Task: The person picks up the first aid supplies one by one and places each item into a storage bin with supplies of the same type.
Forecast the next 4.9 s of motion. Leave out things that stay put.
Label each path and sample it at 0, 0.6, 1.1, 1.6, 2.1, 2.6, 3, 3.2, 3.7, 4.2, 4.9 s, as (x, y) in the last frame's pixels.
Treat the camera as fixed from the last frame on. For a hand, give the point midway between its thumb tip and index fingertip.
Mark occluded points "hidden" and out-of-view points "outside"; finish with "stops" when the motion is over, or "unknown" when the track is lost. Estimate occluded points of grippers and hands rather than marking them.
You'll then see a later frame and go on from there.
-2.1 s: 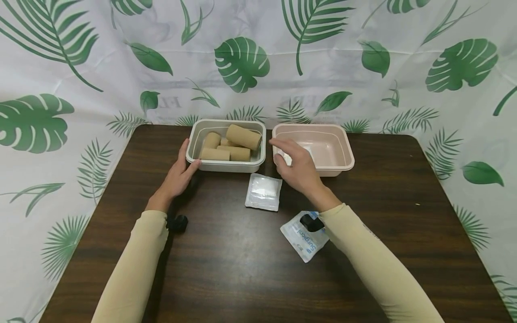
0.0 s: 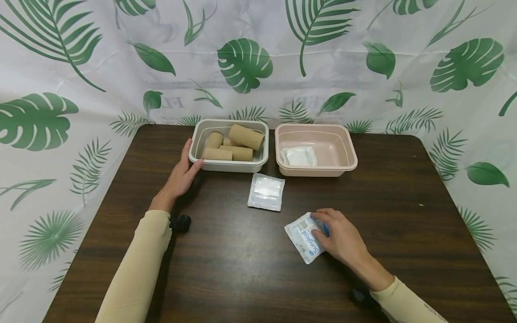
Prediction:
white and blue Surgical packet: (310, 237) (308, 244) (303, 250) (307, 223) (330, 170) (333, 147) (328, 151) (325, 152) (322, 154) (320, 158) (320, 158)
right hand: (314, 223) (313, 223) (310, 226) (318, 205) (349, 157) (354, 138) (346, 141) (342, 143) (339, 144) (338, 146) (327, 147)

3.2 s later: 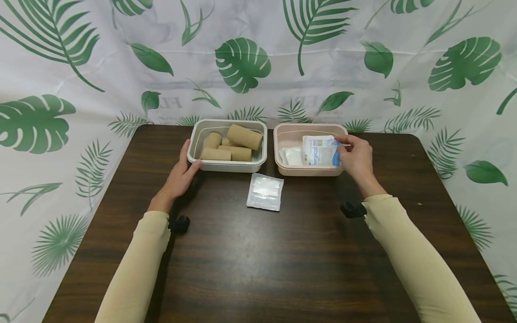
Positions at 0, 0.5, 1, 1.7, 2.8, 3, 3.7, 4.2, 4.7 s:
right hand: (341, 142) (337, 144) (336, 145) (325, 146) (272, 200) (272, 203) (276, 208) (276, 207) (274, 196)

